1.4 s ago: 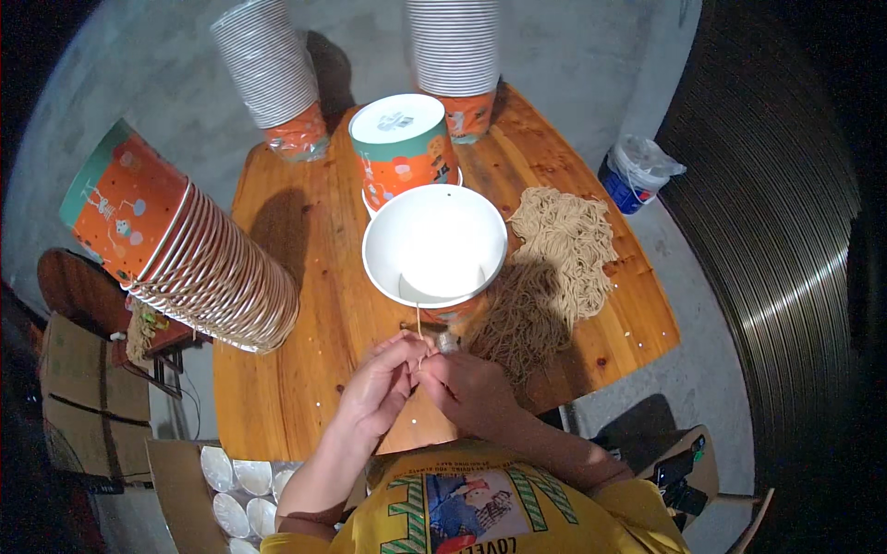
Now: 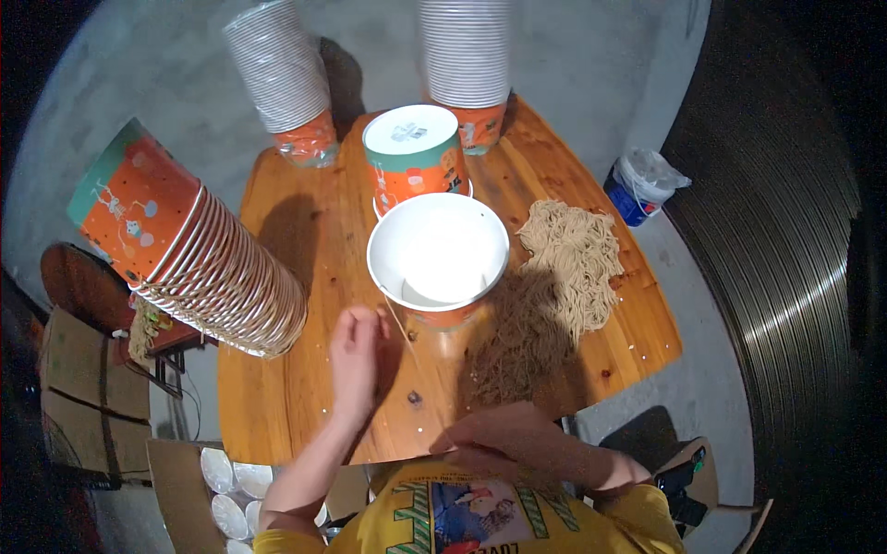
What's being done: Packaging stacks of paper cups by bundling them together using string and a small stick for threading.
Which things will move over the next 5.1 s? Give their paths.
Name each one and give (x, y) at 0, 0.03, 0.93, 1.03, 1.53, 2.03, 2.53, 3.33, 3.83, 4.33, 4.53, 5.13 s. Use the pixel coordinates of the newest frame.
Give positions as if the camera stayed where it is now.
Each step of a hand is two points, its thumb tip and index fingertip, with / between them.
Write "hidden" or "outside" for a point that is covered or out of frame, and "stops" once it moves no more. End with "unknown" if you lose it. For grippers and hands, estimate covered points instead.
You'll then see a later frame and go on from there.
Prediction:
orange and green paper cup: (438, 259) (435, 260) (401, 286) (398, 287) (397, 289) (397, 289) (397, 288) (396, 286) stops
piece of beige string: (410, 348) (414, 356) (449, 265) (450, 268) (477, 268) (480, 279) (473, 273) (469, 268) (469, 266) (468, 263) (467, 260) (436, 252)
left hand: (371, 311)/(382, 318) (385, 325)/(394, 324) (341, 300)/(338, 294) (396, 359)/(382, 341) (459, 386)/(458, 378) (440, 385)/(433, 376) (407, 367)/(403, 347) (410, 356)/(411, 339) (414, 335)/(419, 325) (431, 332)/(424, 330) (421, 311)/(415, 310) (437, 325)/(445, 301)
right hand: (448, 458)/(443, 444) (447, 462)/(440, 449) (500, 264)/(500, 286) (499, 269)/(500, 291) (516, 284)/(502, 298) (451, 394)/(451, 373) (450, 363)/(461, 358) (442, 350)/(454, 344) (442, 350)/(456, 342) (440, 347)/(452, 342) (457, 341)/(465, 334) (441, 317)/(444, 322)

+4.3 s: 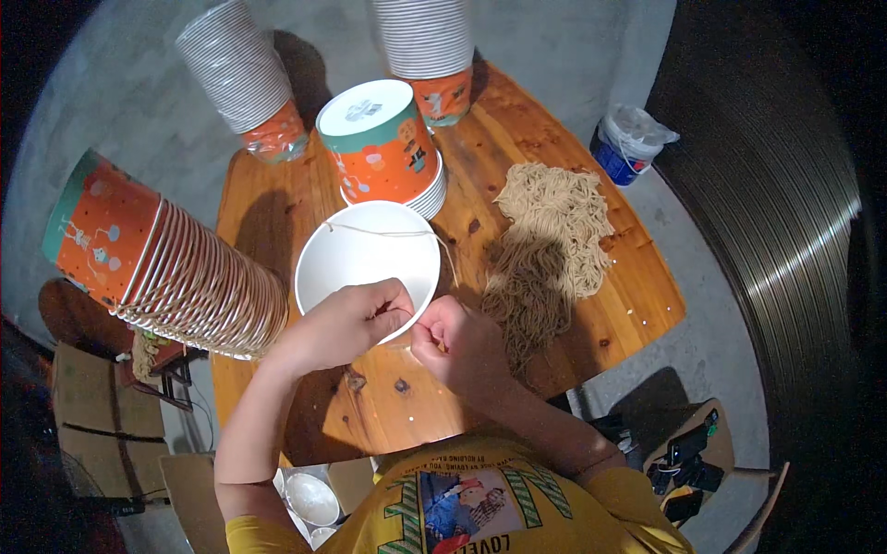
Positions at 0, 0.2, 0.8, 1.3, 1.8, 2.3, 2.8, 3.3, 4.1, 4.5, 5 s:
piece of beige string: (438, 240) (435, 237) (400, 233) (360, 245) (391, 249) (362, 248) (362, 246) (361, 251) (358, 250) (362, 251) (365, 252)
left hand: (405, 318)/(399, 317) (391, 297)/(386, 296) (409, 310)/(417, 283) (420, 299)/(427, 298) (428, 300)/(434, 307) (427, 301)/(431, 303) (416, 304)/(423, 289) (421, 315)/(430, 291) (417, 311)/(415, 298) (423, 314)/(421, 279) (424, 312)/(422, 275)
right hand: (418, 332)/(430, 326) (434, 324)/(441, 316) (413, 301)/(418, 306) (432, 292)/(433, 291) (450, 295)/(453, 280) (422, 329)/(429, 321) (439, 321)/(439, 303) (437, 312)/(442, 305) (436, 323)/(445, 313) (440, 313)/(452, 300) (444, 317)/(449, 305)

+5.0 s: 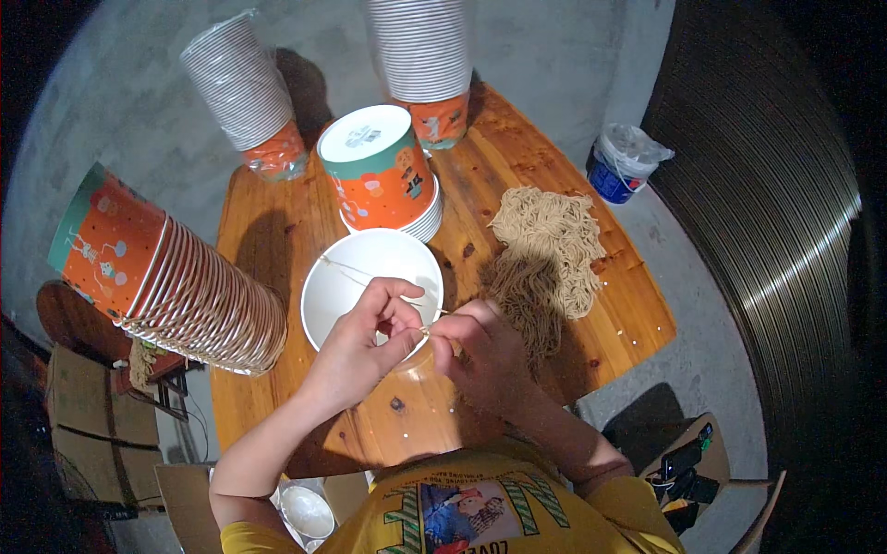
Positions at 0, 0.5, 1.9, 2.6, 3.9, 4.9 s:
orange and green paper cup: (371, 289) (372, 290) (375, 287) (369, 286) (392, 285) (427, 278)
piece of beige string: (363, 277) (364, 277) (365, 275) (365, 271) (405, 312) (437, 293)
left hand: (419, 335)/(417, 300) (419, 335)/(418, 298) (417, 331)/(411, 328) (408, 327)/(403, 323) (407, 361)/(419, 354) (388, 345)/(396, 347)
right hand: (438, 339)/(442, 329) (438, 331)/(440, 321) (439, 354)/(445, 351) (428, 368)/(430, 363) (440, 417)/(431, 410) (450, 413)/(430, 401)

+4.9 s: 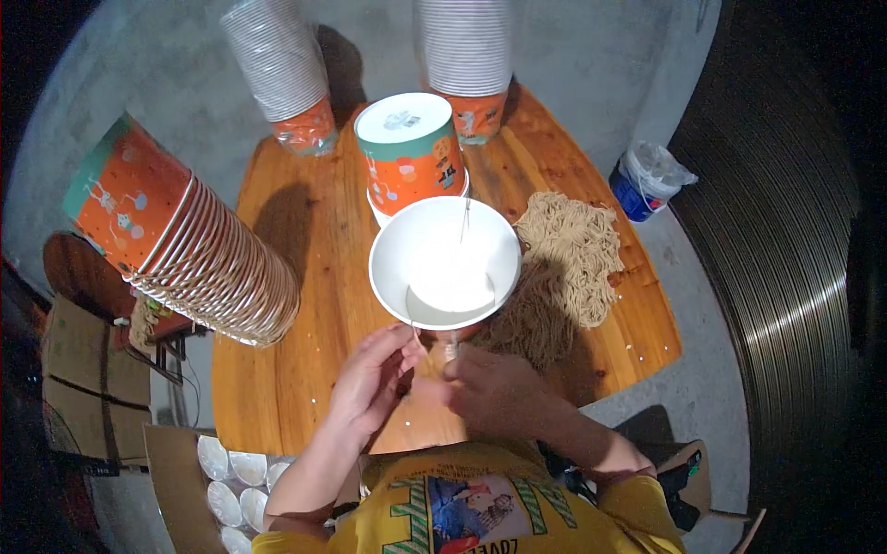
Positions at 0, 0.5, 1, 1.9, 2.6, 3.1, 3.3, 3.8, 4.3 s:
orange and green paper cup: (445, 269) (451, 272) (157, 170) (63, 164) (110, 189) (122, 198) stops
orange and green paper cup: (412, 152) (412, 152) (412, 152) (412, 152) (412, 152) (412, 152) (412, 152) (398, 156) (385, 109)
piece of beige string: (457, 284) hidden hidden (105, 169) (143, 206) (153, 214) (166, 202) hidden hidden
left hand: (402, 330)/(409, 333) (382, 330)/(369, 264) unknown
right hand: (456, 405)/(439, 391) (524, 266)/(523, 260) (259, 91)/(252, 113) (96, 124)/(99, 97) (151, 172)/(142, 150) (165, 188)/(152, 170) (201, 181)/(185, 162) (403, 150)/(401, 130) (411, 92)/(415, 80)

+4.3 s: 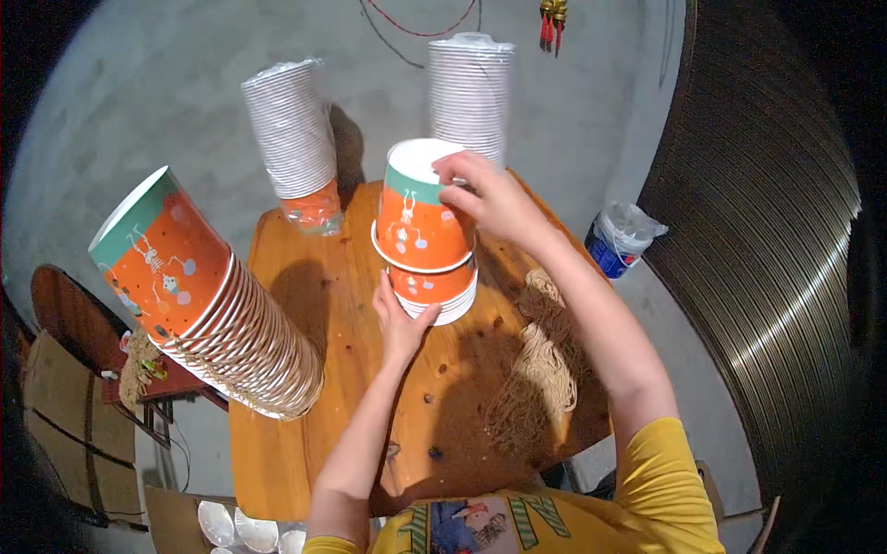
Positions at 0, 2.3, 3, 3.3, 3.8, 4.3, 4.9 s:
orange and green paper cup: (424, 205) (413, 350) (413, 350) (413, 350) (417, 350) (400, 337) (418, 376)
piece of beige string: hidden (479, 403) (475, 424) (460, 401) (463, 395) (466, 390) (449, 389)
left hand: (438, 304)/(381, 271) (471, 439)/(474, 418) (454, 432)/(468, 428) (451, 441)/(450, 432) (416, 417)/(410, 393) (404, 394)/(405, 379) (391, 384)/(396, 364)
right hand: (452, 193)/(454, 182) (477, 425)/(478, 417) (479, 416)/(487, 411) (475, 420)/(480, 397) (471, 421)/(473, 413) (451, 389)/(454, 384) (454, 390)/(454, 384)

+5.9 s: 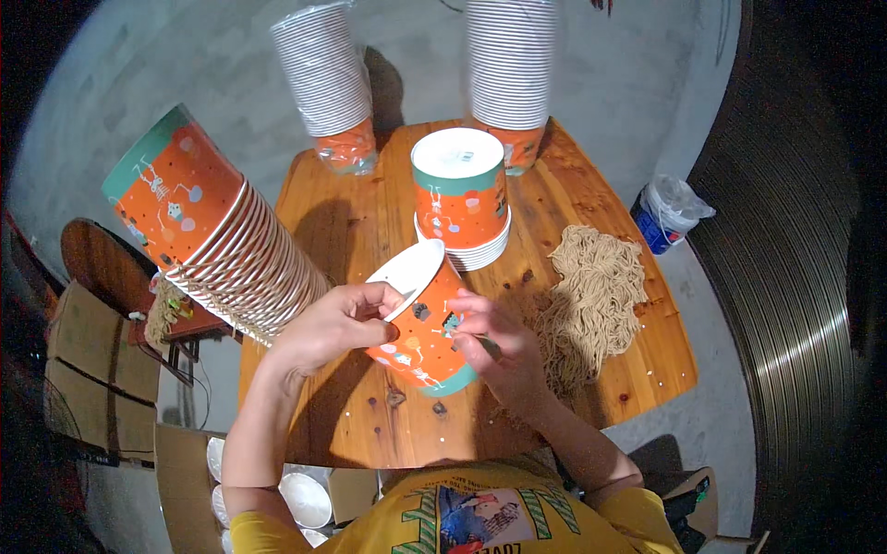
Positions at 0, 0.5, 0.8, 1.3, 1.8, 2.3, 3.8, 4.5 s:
orange and green paper cup: (425, 320) (433, 317) (433, 318) (426, 310) (421, 302) (419, 302) (414, 291) (418, 289)
piece of beige string: (456, 337) (438, 362) (453, 336) (441, 343) (454, 337) (454, 335) (453, 300) (443, 305)
left hand: (394, 337)/(406, 321) (413, 340)/(420, 324) (414, 336)/(417, 315) (412, 333)/(412, 314) (426, 345)/(428, 323) (432, 349)/(439, 325) (454, 315)/(462, 292) (454, 308)/(454, 287)
right hand: (464, 340)/(459, 335) (441, 365)/(445, 355) (455, 345)/(458, 335) (446, 353)/(452, 349) (452, 338)/(460, 342) (457, 338)/(462, 343) (466, 314)/(469, 316) (468, 319)/(470, 317)

